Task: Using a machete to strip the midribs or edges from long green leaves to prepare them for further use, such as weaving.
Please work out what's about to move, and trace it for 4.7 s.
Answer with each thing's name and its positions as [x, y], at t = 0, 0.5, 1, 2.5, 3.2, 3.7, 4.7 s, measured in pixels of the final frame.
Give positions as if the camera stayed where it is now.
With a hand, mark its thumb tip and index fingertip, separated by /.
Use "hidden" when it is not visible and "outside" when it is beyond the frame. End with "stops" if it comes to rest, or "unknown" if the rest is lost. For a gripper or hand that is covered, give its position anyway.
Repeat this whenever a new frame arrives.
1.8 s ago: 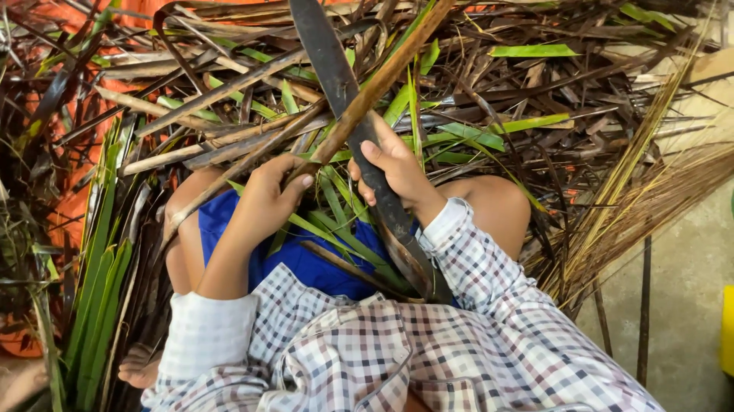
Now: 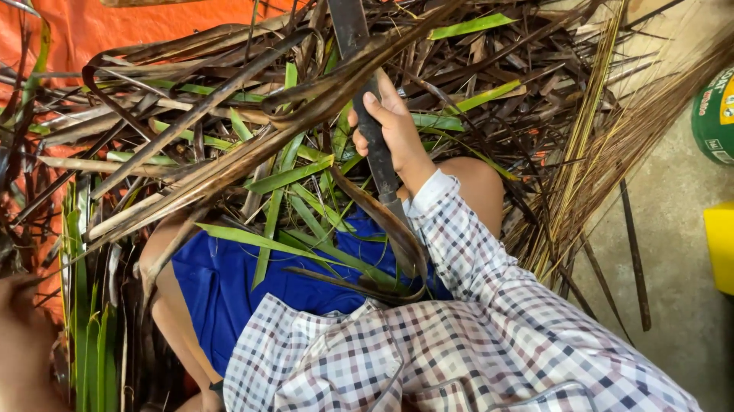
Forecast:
dark-bladed machete: [369, 120] [375, 122] [378, 120] [297, 153] [301, 155] [319, 143] [334, 136]
long brown palm leaf with midrib: [292, 124] [281, 128] [267, 133] [306, 66] [321, 99] [337, 100] [346, 93]
right hand: [365, 97]/[366, 62] [372, 95]/[384, 66] [376, 86]/[390, 50] [311, 172]/[301, 113] [316, 177]/[307, 113] [331, 163]/[328, 101] [342, 153]/[342, 96]

